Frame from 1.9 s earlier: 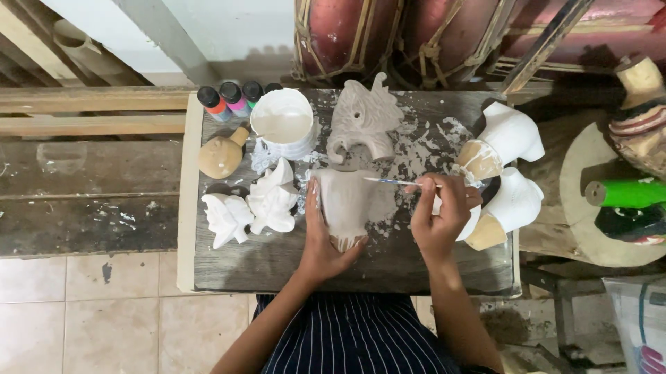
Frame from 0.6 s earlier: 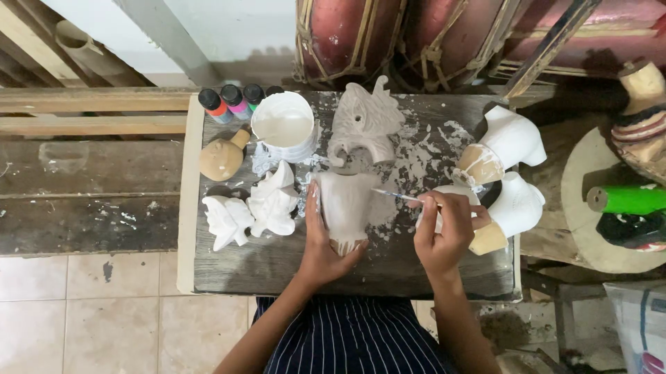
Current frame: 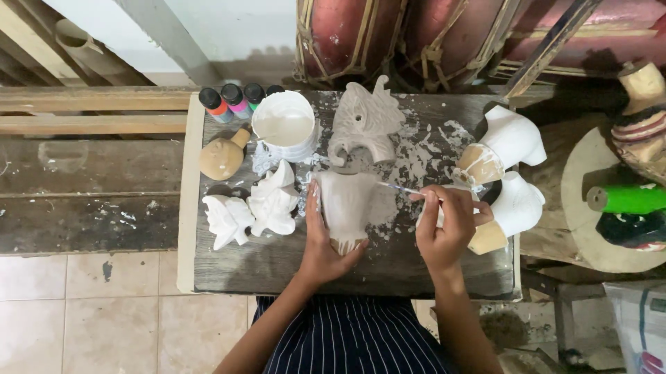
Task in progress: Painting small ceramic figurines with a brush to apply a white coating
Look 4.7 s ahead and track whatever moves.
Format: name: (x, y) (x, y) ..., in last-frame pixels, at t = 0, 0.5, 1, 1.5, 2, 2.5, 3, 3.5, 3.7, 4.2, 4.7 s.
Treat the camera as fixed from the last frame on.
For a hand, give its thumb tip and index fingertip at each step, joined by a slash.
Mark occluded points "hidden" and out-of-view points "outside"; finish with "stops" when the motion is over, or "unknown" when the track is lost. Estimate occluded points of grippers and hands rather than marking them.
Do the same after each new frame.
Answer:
right hand: (431, 190)/(422, 191) (435, 190)/(425, 191) (432, 188)/(425, 191) (432, 192)/(424, 196) (431, 195)/(421, 199) (431, 191)/(420, 191) (423, 185)/(413, 189) (421, 182)/(410, 186) (415, 181)/(404, 182) (429, 182)/(413, 187) (420, 183)/(408, 193)

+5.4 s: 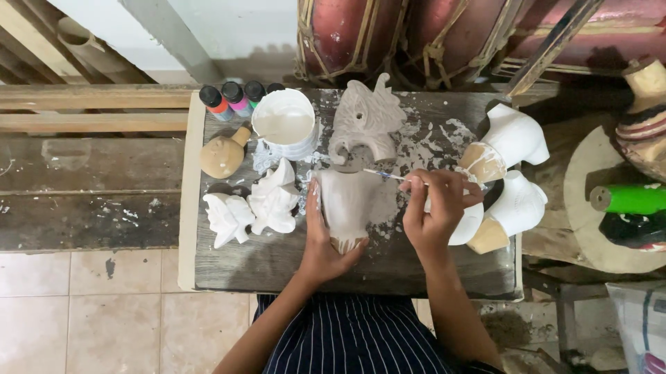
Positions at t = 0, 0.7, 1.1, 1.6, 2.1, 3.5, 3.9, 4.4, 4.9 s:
thin paintbrush: (403, 179) (405, 182) (405, 202) (404, 204) (305, 111) (378, 199) (380, 193) (382, 196) (378, 203)
right hand: (415, 175)/(406, 178) (420, 180)/(407, 184) (416, 190)/(406, 205) (420, 190)/(410, 209) (309, 105)/(307, 111) (407, 172)/(396, 188) (409, 167)/(399, 185) (410, 171)/(399, 189) (403, 176)/(392, 193)

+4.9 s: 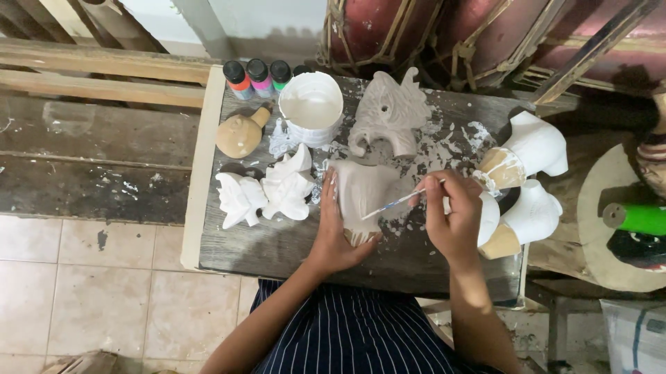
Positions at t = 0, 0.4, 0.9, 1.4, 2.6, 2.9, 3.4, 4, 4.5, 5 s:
thin paintbrush: (403, 199) (408, 199) (412, 196) (421, 190) (414, 193) (419, 187) (413, 197) (414, 194) (400, 193) (397, 186)
right hand: (432, 175)/(417, 190) (440, 174)/(424, 189) (440, 172)/(427, 188) (459, 177)/(442, 188) (452, 180)/(435, 192) (461, 176)/(441, 187) (439, 176)/(426, 190) (445, 176)/(430, 190) (423, 173)/(413, 185) (424, 166)/(412, 179)

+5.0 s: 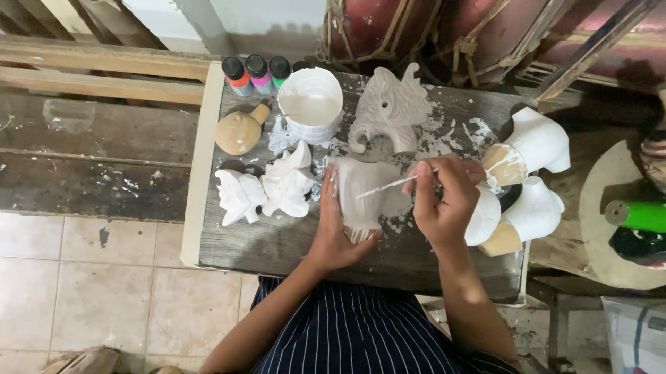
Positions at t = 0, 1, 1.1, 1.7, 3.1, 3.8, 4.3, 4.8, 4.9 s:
thin paintbrush: (398, 183) (392, 170) (389, 182) (387, 177) (385, 173) (395, 173) (362, 181) (360, 162) (355, 172)
left hand: (379, 233)/(334, 174) (382, 233)/(333, 174) (382, 233)/(334, 175) (381, 234)/(332, 174) (380, 235)/(330, 174) (381, 235)/(326, 171) (380, 235)/(320, 172) stops
right hand: (425, 162)/(412, 176) (414, 151)/(405, 166) (409, 160)/(400, 178) (400, 158)/(389, 173) (400, 154)/(390, 170) (420, 151)/(408, 168) (367, 158)/(369, 165) (370, 141)/(370, 152) (360, 148)/(361, 157)

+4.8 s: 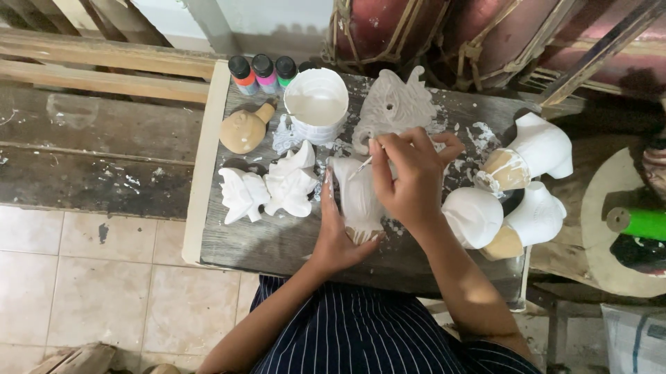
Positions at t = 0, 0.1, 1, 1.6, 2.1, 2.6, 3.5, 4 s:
thin paintbrush: (367, 162) (362, 172) (363, 161) (353, 165) (384, 172) (396, 180) (403, 164) (405, 160)
right hand: (378, 142)/(377, 152) (368, 148)/(368, 157) (369, 142)/(367, 151) (360, 141)/(361, 152) (392, 143)/(391, 169) (411, 146)/(407, 174) (438, 142)/(421, 156) (440, 136)/(421, 150)

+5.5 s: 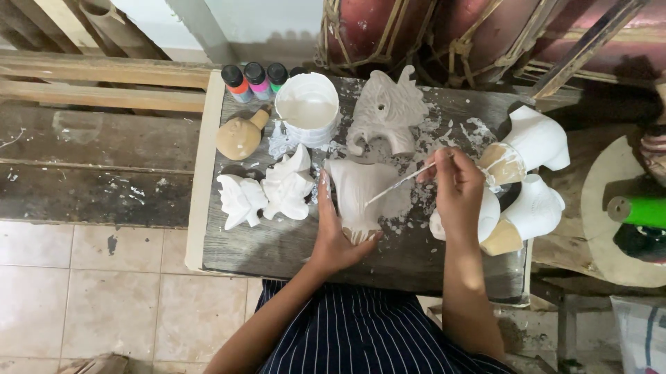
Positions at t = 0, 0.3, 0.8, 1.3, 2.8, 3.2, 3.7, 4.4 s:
thin paintbrush: (405, 180) (409, 184) (414, 177) (417, 167) (402, 173) (402, 170) (403, 162) (389, 160)
right hand: (443, 153)/(428, 162) (442, 152)/(429, 167) (447, 150)/(434, 163) (459, 147)/(440, 158) (436, 153)/(418, 167) (436, 150)/(420, 161) (442, 143)/(423, 156) (419, 135)/(405, 153)

